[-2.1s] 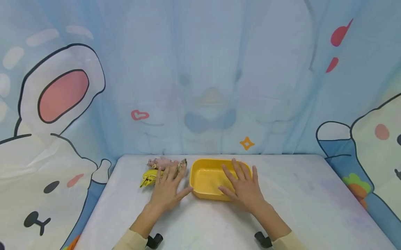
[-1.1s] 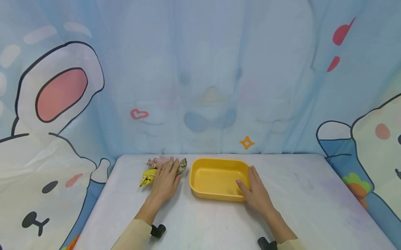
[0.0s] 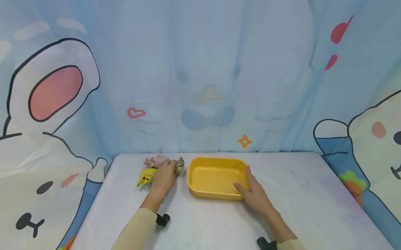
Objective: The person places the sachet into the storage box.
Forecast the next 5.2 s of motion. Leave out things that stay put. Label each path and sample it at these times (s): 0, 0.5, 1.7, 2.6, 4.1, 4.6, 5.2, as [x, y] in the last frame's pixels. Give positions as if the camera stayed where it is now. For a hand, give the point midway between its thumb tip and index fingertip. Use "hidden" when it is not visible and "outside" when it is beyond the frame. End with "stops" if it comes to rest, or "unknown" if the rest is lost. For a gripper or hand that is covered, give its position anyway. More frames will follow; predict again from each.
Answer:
tan drawstring sachet: [180, 165] [178, 165] [202, 162] [224, 166] [238, 171] [237, 172] [236, 173]
left hand: [188, 165] [188, 165] [210, 158] [233, 165] [245, 169] [240, 167] [223, 157]

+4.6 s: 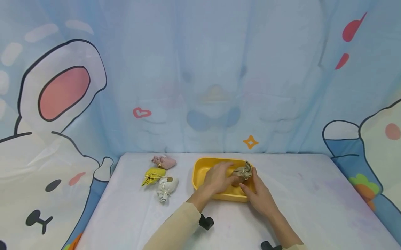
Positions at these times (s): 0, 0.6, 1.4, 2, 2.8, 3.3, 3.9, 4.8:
white drawstring sachet: [167, 187] [167, 187] [167, 187] [167, 187] [167, 187] [173, 183] [179, 178] [180, 175]
left hand: [245, 168] [228, 157] [213, 157] [199, 164] [187, 177] [187, 180] [190, 176] [190, 171]

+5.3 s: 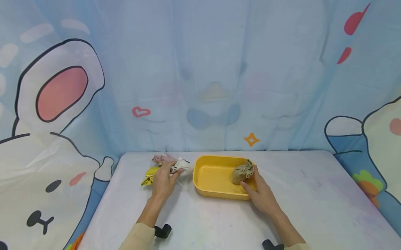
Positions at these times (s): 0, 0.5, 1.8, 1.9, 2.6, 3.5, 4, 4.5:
white drawstring sachet: [181, 167] [179, 162] [213, 164] [214, 165] [222, 166] [226, 167] stops
left hand: [192, 164] [190, 159] [223, 161] [224, 162] [231, 162] [237, 163] [237, 162] [233, 162]

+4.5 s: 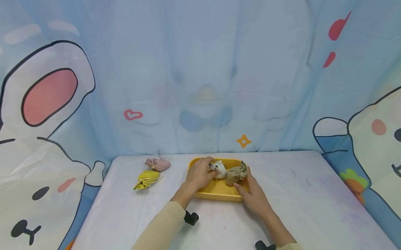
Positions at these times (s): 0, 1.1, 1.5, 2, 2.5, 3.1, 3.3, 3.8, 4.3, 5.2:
pink drawstring sachet: [159, 164] [159, 164] [159, 164] [159, 164] [159, 164] [159, 164] [159, 164] [161, 164] [163, 163] [167, 163]
left hand: [227, 164] [217, 160] [206, 156] [193, 158] [182, 160] [170, 159] [168, 160] [169, 163] [170, 164] [172, 160]

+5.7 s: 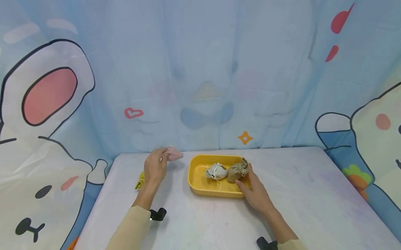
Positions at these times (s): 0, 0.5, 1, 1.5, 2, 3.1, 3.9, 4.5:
pink drawstring sachet: [172, 154] [178, 153] [186, 155] [197, 160] [199, 163] [201, 168] stops
left hand: [181, 150] [185, 149] [194, 150] [205, 154] [207, 156] [212, 160] [206, 157] [200, 159]

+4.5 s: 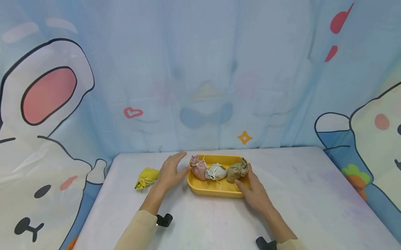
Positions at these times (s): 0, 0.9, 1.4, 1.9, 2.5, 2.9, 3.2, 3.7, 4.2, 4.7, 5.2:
yellow drawstring sachet: [147, 178] [147, 178] [147, 178] [150, 176] [150, 176] [151, 174] [155, 171] [161, 168] [166, 167] [173, 165] [181, 165]
left hand: [200, 158] [174, 163] [165, 168] [161, 175] [160, 174] [162, 171] [165, 168] [172, 166] [178, 165] [185, 162] [190, 161]

